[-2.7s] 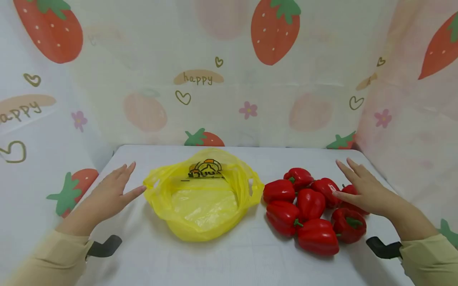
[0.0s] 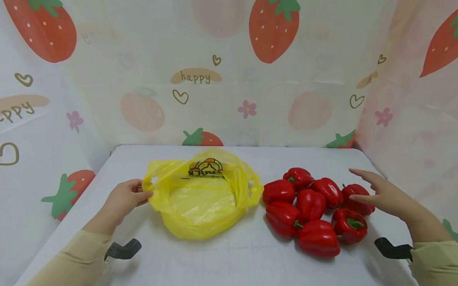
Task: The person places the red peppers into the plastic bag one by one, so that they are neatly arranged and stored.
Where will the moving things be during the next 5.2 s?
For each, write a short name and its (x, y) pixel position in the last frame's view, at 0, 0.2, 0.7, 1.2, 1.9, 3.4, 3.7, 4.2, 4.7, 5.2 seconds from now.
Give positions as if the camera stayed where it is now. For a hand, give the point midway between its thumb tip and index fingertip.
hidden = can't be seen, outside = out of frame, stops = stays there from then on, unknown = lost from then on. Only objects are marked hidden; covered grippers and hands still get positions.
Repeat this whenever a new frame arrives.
red bell pepper: (357, 199) (357, 199) (357, 199) (357, 199) (356, 198) (357, 195) (358, 192) (361, 182) (351, 174) (336, 173)
right hand: (339, 181) (341, 182) (346, 186) (346, 188) (345, 193) (349, 188) (351, 186) (355, 177) (346, 168) (330, 169)

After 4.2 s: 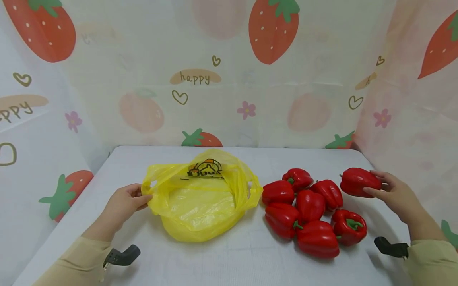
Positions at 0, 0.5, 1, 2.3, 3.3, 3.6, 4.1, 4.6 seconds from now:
red bell pepper: (361, 183) (350, 174) (336, 174) (285, 168) (233, 162) (217, 166) (198, 171) (192, 178)
right hand: (354, 177) (345, 169) (330, 169) (281, 162) (232, 155) (217, 159) (200, 163) (193, 170)

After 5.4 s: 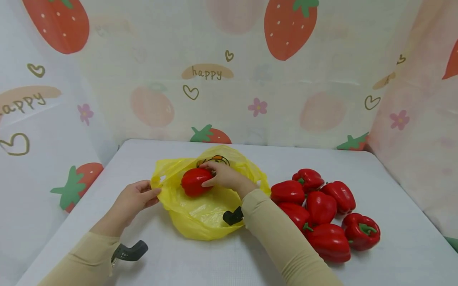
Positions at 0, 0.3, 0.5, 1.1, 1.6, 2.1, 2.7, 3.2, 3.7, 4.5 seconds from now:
right hand: (200, 173) (201, 173) (201, 175) (204, 172) (211, 170) (219, 166) (236, 164) (262, 163) (291, 168) (323, 179)

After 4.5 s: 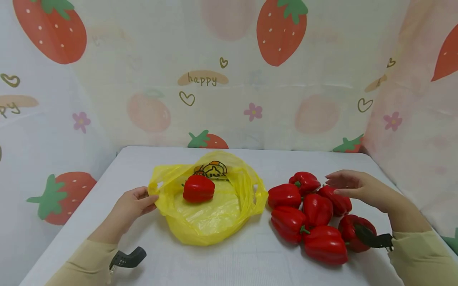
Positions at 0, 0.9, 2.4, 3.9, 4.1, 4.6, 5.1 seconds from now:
red bell pepper: (356, 233) (356, 233) (358, 232) (357, 226) (356, 226) (355, 226) (347, 227)
right hand: (320, 183) (338, 196) (344, 215) (344, 217) (345, 219) stops

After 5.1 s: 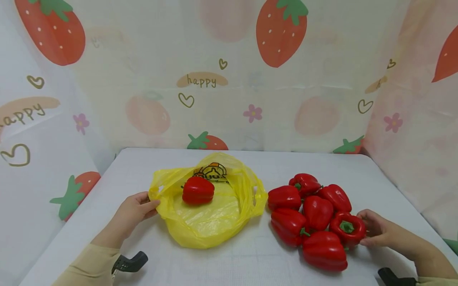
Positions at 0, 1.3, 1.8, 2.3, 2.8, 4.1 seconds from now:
red bell pepper: (348, 230) (350, 231) (356, 223) (352, 204) (335, 189) (269, 165)
right hand: (344, 224) (340, 222) (345, 216) (341, 199) (326, 186) (264, 163)

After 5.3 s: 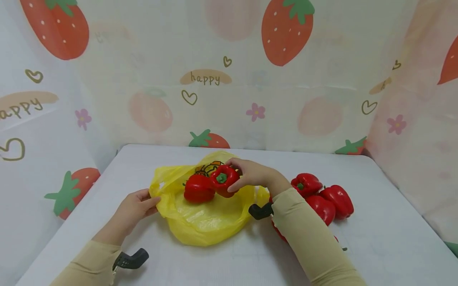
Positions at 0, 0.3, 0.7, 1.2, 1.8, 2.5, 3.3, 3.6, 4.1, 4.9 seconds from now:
red bell pepper: (224, 180) (222, 181) (219, 181) (213, 177) (207, 174) (205, 175) stops
right hand: (223, 176) (221, 177) (218, 177) (212, 174) (207, 171) (206, 171) (204, 172) (207, 172) (211, 164) (229, 151)

